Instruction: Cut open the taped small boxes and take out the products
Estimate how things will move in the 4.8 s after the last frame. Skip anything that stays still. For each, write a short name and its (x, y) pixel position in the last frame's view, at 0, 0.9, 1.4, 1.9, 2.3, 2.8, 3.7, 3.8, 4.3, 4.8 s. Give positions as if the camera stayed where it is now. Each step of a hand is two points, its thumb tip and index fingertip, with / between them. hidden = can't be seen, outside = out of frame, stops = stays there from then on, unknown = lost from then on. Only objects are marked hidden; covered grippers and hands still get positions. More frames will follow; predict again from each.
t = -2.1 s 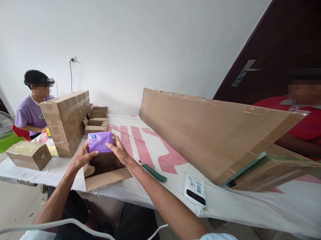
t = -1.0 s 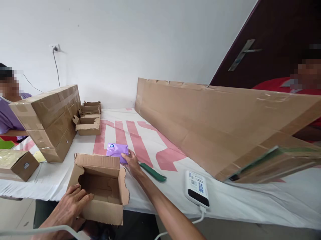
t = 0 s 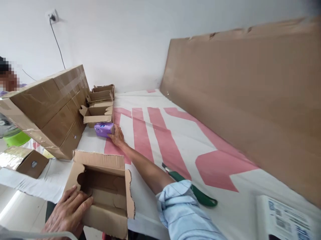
small open cardboard box: (103, 192) (89, 173) (109, 174) (111, 189) (106, 186) (105, 188) stops
blue-bordered white sticker: hidden (110, 178) (125, 183) (125, 201) (118, 196) (119, 199) (119, 207) (119, 206) (120, 208) (119, 209)
left hand: (77, 214)/(94, 201) (64, 205)/(71, 188) (77, 195)/(83, 177) unknown
right hand: (108, 134)/(111, 125) (112, 133)/(113, 129) (136, 165)/(128, 162) (128, 214)/(129, 198) (123, 215)/(126, 211) (123, 213)/(124, 213) (125, 211)/(121, 206) (125, 210)/(122, 206) (126, 210)/(120, 203) (126, 211)/(119, 207)

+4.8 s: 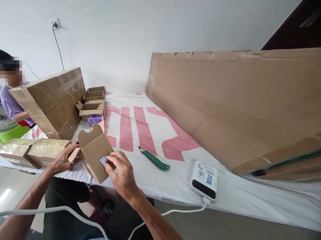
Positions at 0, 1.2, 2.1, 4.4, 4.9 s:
left hand: (82, 158)/(84, 149) (81, 158)/(83, 150) (93, 169)/(96, 166) unknown
right hand: (107, 162)/(103, 159) (107, 160)/(103, 161) (105, 161)/(105, 166) (112, 163)/(111, 166) (111, 163)/(111, 166)

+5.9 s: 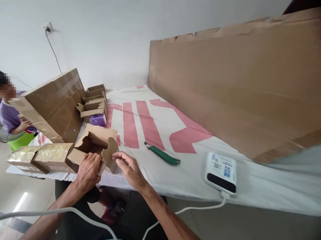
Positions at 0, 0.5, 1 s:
small open cardboard box: (96, 149) (106, 148) (129, 147)
left hand: (98, 169)/(102, 165) (98, 158)/(104, 159) (117, 153)/(120, 157)
right hand: (116, 159)/(112, 157) (123, 159)/(121, 155) (149, 164)/(145, 157)

